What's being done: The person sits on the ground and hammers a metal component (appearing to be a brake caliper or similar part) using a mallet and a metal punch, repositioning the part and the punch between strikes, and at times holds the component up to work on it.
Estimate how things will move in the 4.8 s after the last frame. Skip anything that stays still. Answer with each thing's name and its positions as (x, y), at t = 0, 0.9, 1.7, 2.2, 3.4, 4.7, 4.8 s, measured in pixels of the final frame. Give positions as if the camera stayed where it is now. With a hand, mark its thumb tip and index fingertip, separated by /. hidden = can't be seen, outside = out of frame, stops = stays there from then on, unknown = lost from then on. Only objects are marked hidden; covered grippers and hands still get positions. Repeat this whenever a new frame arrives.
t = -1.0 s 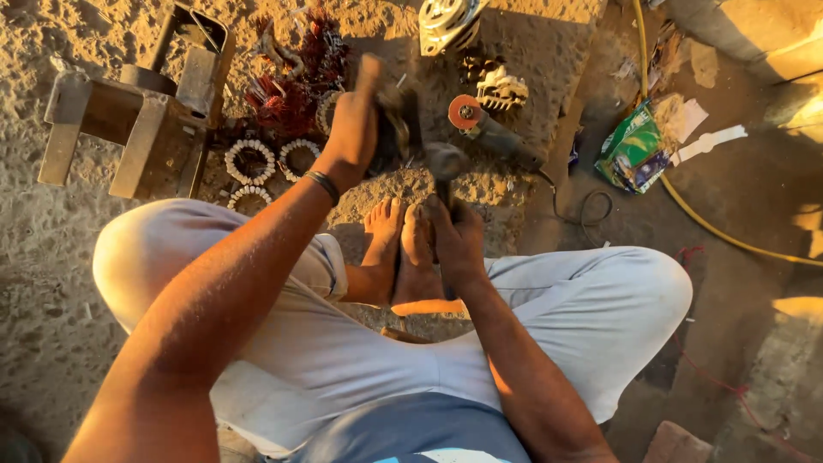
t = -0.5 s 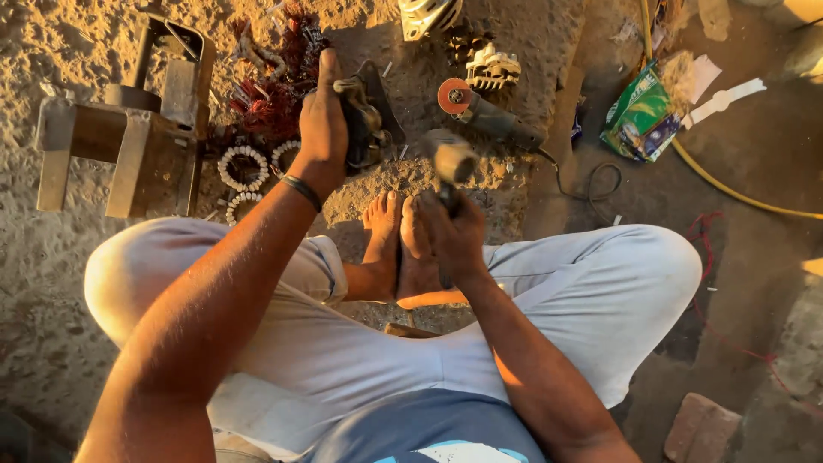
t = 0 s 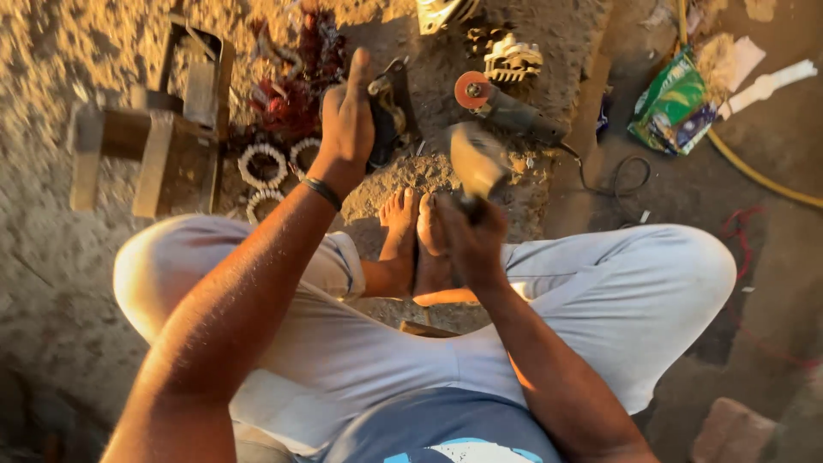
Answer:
black metal caliper-like component: (390, 113) (412, 120) (419, 164) (437, 210) (393, 109) (386, 109) (361, 63)
hammer with metal handle: (473, 188) (469, 210) (445, 234) hidden (454, 209) (584, 257) (481, 159)
left hand: (352, 62)/(365, 105) (362, 60)/(419, 78) (387, 92)/(459, 130) (427, 142)/(473, 179) (359, 53)/(387, 79) (370, 72)/(378, 52) (405, 98)/(402, 78)
right hand: (447, 200)/(450, 212) (450, 209)/(457, 209) (472, 177)/(483, 140) (410, 246)/(463, 166) (436, 186)/(440, 189) (508, 217)/(501, 226) (454, 179)/(461, 191)

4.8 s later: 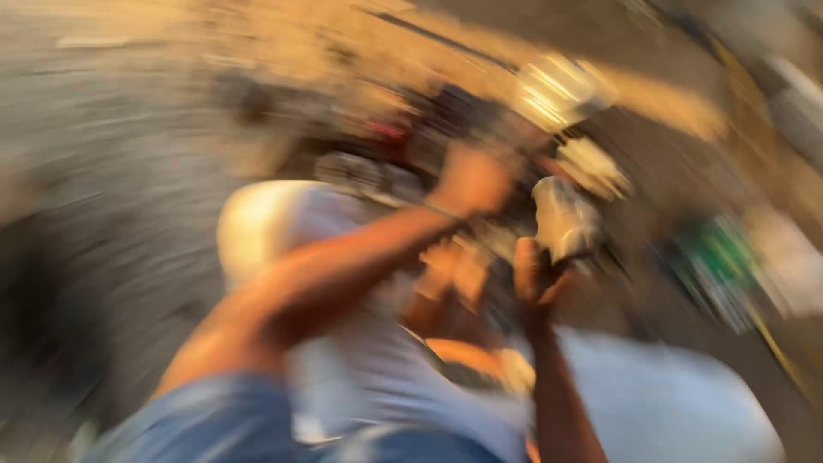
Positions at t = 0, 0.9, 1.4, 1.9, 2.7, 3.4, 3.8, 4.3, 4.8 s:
black metal caliper-like component: (482, 129) (539, 163) (532, 151) (537, 158) (514, 162) (525, 187) (515, 184) stops
hammer with metal handle: (556, 244) (579, 233) (561, 224) (555, 225) (514, 241) (488, 287) (478, 290) stops
left hand: (507, 169)/(512, 152) (553, 116)/(512, 99) (555, 123)/(510, 121) (562, 139)/(533, 159) (504, 94)/(543, 137) (515, 108)/(560, 163) (492, 113)/(531, 159) (494, 114)/(541, 164) (491, 111)/(545, 154)
right hand: (531, 252)/(531, 264) (535, 234)/(533, 223) (544, 247)/(540, 232) (537, 236)/(533, 243) (500, 242)/(500, 253) (471, 291)/(490, 282) (471, 285)/(484, 283) (470, 280)/(496, 281) (482, 259)/(488, 259)

